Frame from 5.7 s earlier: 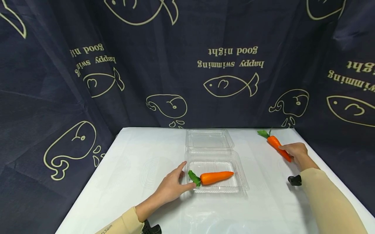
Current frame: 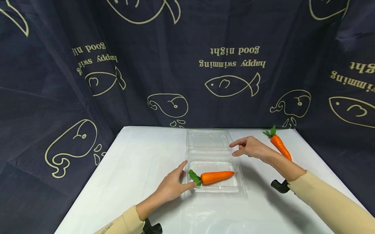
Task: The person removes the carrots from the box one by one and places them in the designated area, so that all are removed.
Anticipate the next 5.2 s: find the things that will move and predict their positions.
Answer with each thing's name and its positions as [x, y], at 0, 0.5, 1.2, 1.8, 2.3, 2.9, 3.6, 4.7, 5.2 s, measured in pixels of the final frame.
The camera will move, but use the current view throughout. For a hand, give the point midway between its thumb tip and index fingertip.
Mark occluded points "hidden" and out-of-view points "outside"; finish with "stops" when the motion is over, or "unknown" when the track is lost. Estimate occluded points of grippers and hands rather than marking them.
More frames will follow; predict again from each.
right hand: [232, 152] [223, 156] [216, 162] [214, 171] [213, 174] [214, 177] [212, 178] [214, 178] [214, 174]

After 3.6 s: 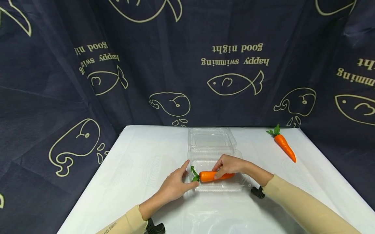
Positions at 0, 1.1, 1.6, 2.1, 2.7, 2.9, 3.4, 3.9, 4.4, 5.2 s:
orange carrot with green leaves: [214, 175] [214, 175] [215, 171] [219, 166] [228, 156] [231, 152] [240, 145] [248, 139] [257, 137] [263, 138]
right hand: [214, 178] [216, 177] [217, 174] [220, 168] [230, 158] [233, 155] [241, 147] [249, 142] [257, 139] [265, 141]

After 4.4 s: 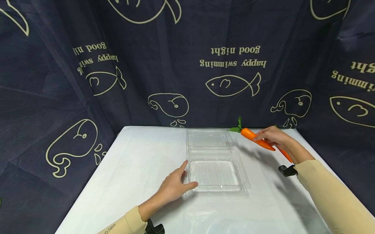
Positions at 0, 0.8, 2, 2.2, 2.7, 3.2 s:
orange carrot with green leaves: [254, 137] [260, 139] [262, 146] stops
right hand: [255, 139] [262, 141] [267, 146] [266, 148] stops

